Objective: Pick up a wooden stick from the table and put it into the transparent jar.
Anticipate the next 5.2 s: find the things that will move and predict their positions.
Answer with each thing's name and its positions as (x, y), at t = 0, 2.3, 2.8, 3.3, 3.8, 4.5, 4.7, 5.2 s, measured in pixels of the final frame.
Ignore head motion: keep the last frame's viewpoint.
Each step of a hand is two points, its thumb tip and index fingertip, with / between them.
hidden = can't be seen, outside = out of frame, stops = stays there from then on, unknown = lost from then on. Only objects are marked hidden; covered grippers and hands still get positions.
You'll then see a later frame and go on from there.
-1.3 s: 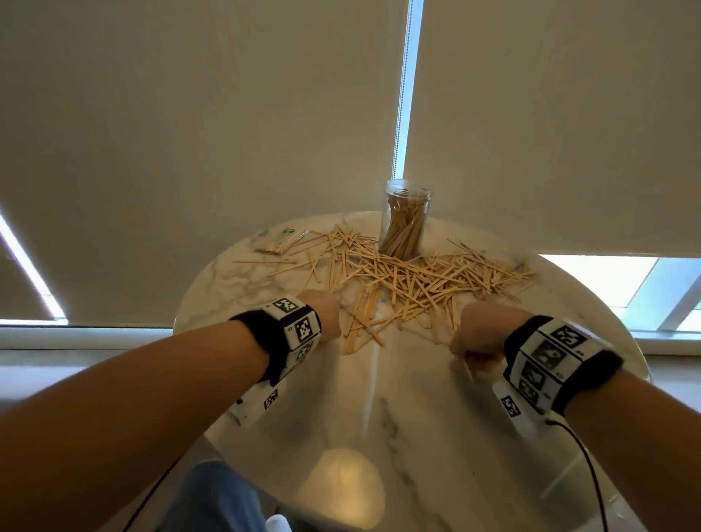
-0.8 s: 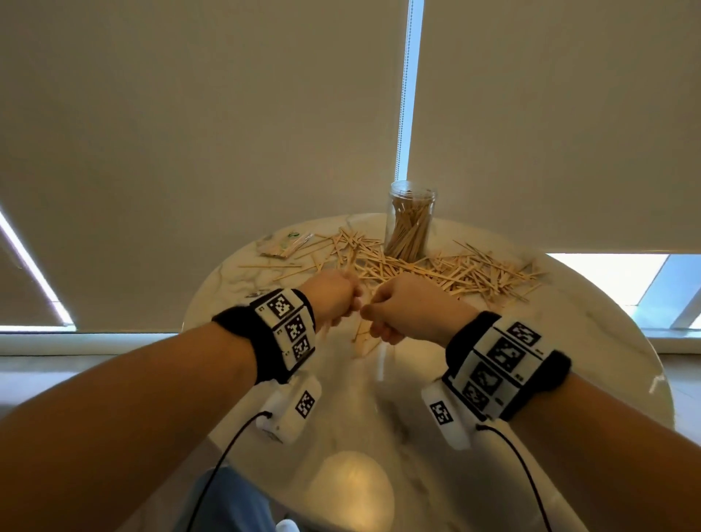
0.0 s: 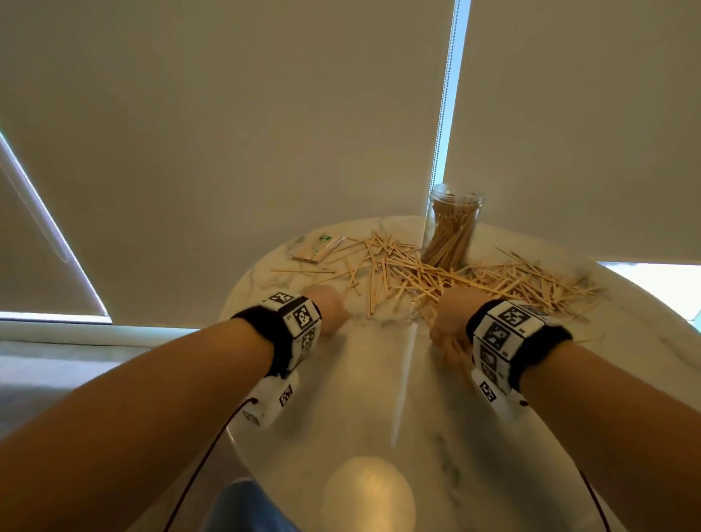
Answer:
bundle of wooden sticks: hidden (484, 337) (448, 302) (437, 298) (454, 286) (392, 246) (399, 248) (428, 265)
left hand: (337, 316)/(325, 322) (383, 288)/(389, 299) (454, 266)/(466, 282) (442, 269)/(458, 283) (488, 286)/(470, 305) (404, 217)/(406, 238) (408, 220)/(415, 241) (441, 217)/(420, 223)
right hand: (432, 333)/(446, 326) (485, 340)/(488, 347) (447, 300)/(442, 302) (449, 274)/(462, 266) (438, 224)/(425, 247) (409, 314)/(419, 309) (401, 310)/(405, 305) (442, 288)/(448, 307)

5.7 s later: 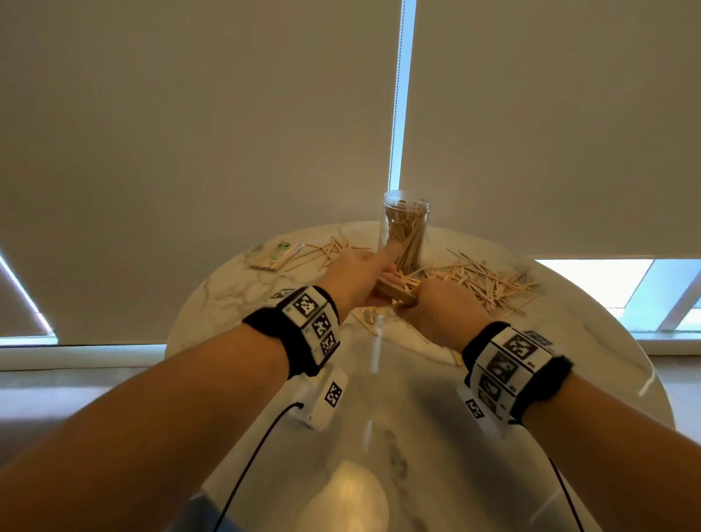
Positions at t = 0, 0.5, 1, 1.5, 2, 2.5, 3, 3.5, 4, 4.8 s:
bundle of wooden sticks: (396, 291) (391, 278) (420, 175) (402, 212) hidden hidden hidden hidden hidden hidden
left hand: (396, 243)/(396, 270) (384, 244)/(372, 283) (399, 221)/(372, 200) (409, 230)/(385, 198) (406, 229)/(384, 196) (384, 248)/(361, 250) (415, 300)/(386, 298) (370, 307)/(364, 304) (345, 277)/(345, 303) (378, 261)/(377, 284)
right hand: (399, 300)/(413, 311) (377, 281)/(400, 296) (421, 170)/(449, 178) (395, 199)/(402, 202) (395, 204)/(394, 210) (442, 239)/(459, 254) (452, 293)/(464, 296) (420, 313)/(430, 317) (426, 318)/(428, 323) (370, 298)/(368, 301)

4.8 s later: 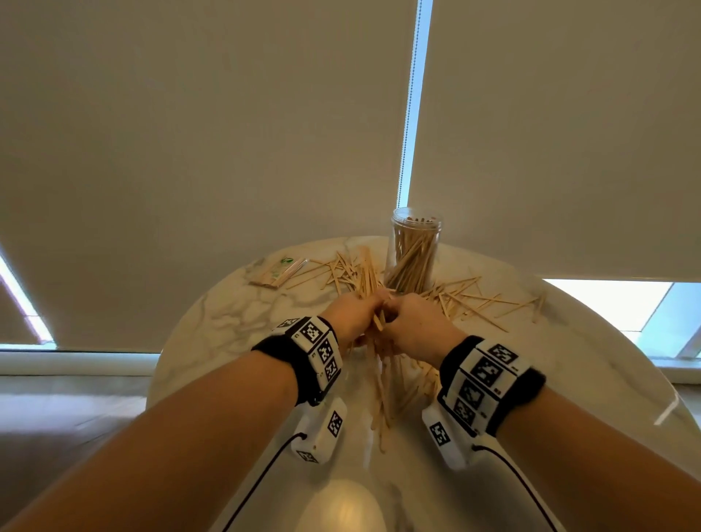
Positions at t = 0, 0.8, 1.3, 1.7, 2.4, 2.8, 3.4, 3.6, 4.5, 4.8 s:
bundle of wooden sticks: (376, 313) (391, 287) (350, 256) (353, 252) (380, 230) (398, 268) (414, 276) (411, 271) (431, 243) (450, 195)
left hand: (386, 286)/(383, 310) (428, 285)/(407, 304) (365, 240)/(366, 252) (367, 242)/(372, 251) (408, 224)/(414, 236) (383, 219)/(397, 225) (415, 245)/(409, 269) (409, 241)/(397, 261) (390, 222)/(407, 241) (443, 233)/(381, 199)
right hand: (376, 327)/(373, 330) (380, 218)/(371, 237) (376, 276)/(394, 252) (360, 316)/(358, 307) (395, 253)/(401, 272) (395, 279)/(403, 291) (411, 290)/(414, 292) (408, 286)/(415, 278) (460, 224)/(455, 243) (461, 175)/(463, 190)

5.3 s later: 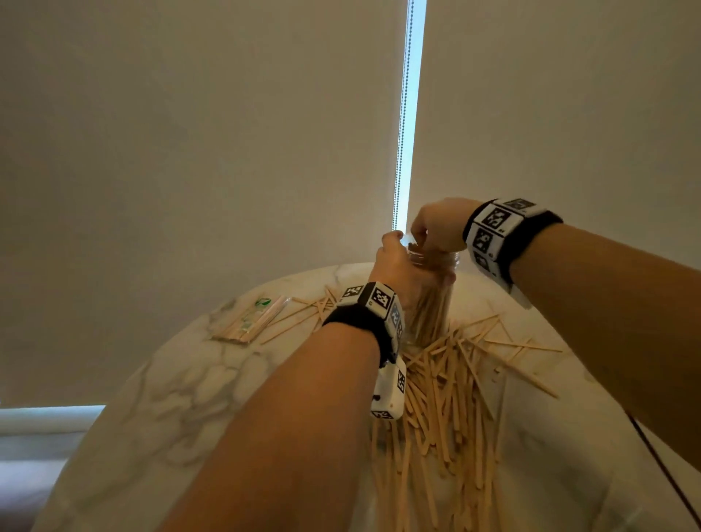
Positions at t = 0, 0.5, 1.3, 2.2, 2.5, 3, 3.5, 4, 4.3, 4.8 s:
bundle of wooden sticks: hidden hidden hidden hidden hidden (426, 441) (385, 426) hidden hidden hidden
left hand: (456, 278)/(401, 233) (461, 278)/(403, 237) outside/(406, 494) (343, 490)/(333, 472) (352, 441)/(332, 449) (438, 432)/(461, 451) (425, 434)/(392, 442) (415, 432)/(348, 407) (373, 411)/(358, 402) (354, 427)/(340, 420)
right hand: (422, 246)/(425, 252) (423, 231)/(429, 240) (578, 504)/(592, 516) outside (553, 483)/(551, 480) (453, 425)/(459, 404) (469, 394)/(477, 422) (443, 467)/(480, 466) (471, 470)/(484, 454) (494, 486)/(505, 468)

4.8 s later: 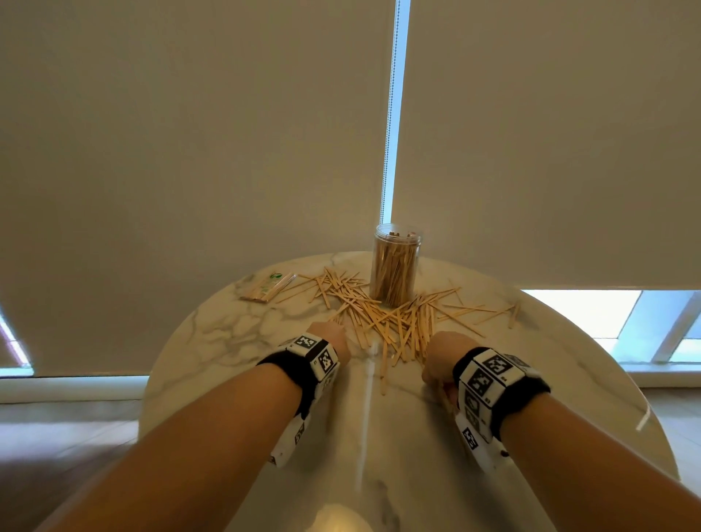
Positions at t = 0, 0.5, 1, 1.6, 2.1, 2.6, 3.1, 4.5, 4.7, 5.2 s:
bundle of wooden sticks: hidden hidden (376, 300) (337, 281) (334, 264) (385, 273) (393, 274) (368, 274) (368, 274) (377, 276)
left hand: (343, 344)/(334, 344) (344, 328)/(351, 342) (385, 288)/(392, 311) (342, 267)/(352, 275) (335, 248)/(346, 261) (389, 272)/(394, 288) (395, 282)/(393, 304) (381, 270)/(389, 290) (380, 271)/(387, 293) (395, 272)/(397, 295)
right hand: (428, 373)/(438, 367) (437, 378)/(444, 381) (405, 320)/(407, 326) (360, 314)/(369, 305) (365, 310)/(365, 309) (405, 230)/(410, 224) (430, 225)/(423, 222) (382, 256)/(388, 240) (380, 237)/(404, 187) (384, 222)/(390, 201)

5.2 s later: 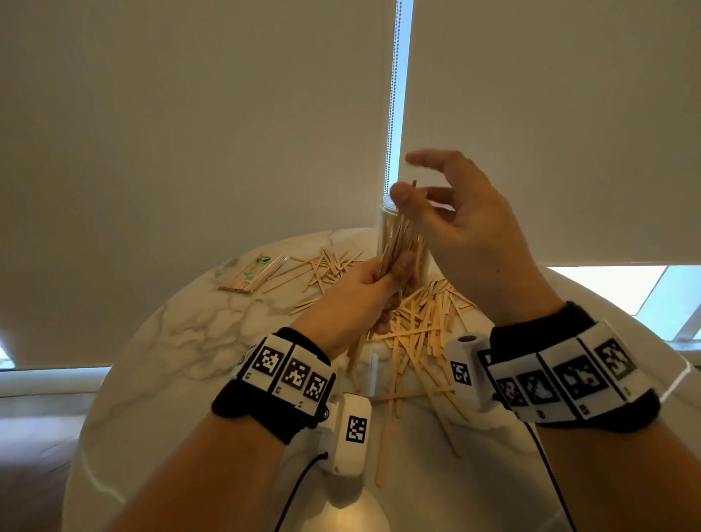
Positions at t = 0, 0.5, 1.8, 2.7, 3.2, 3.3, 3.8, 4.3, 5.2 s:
bundle of wooden sticks: (388, 263) (360, 281) (389, 280) (377, 260) (406, 205) (407, 210) (408, 218) hidden hidden
left hand: (413, 257)/(415, 288) (359, 217)/(372, 257) (339, 219)/(373, 233) (346, 226)/(368, 252) (436, 227)/(375, 195) (433, 229)/(393, 205) (423, 234)/(395, 221) (389, 350)/(346, 354) (348, 411)/(333, 396)
right hand: (401, 183)/(407, 154) (385, 211)/(390, 174) (399, 296)/(413, 302) (391, 241)/(398, 268) (403, 184)/(425, 181) (394, 187)/(415, 190) (404, 193)/(405, 199) (456, 394)/(463, 388) (532, 498)/(534, 504)

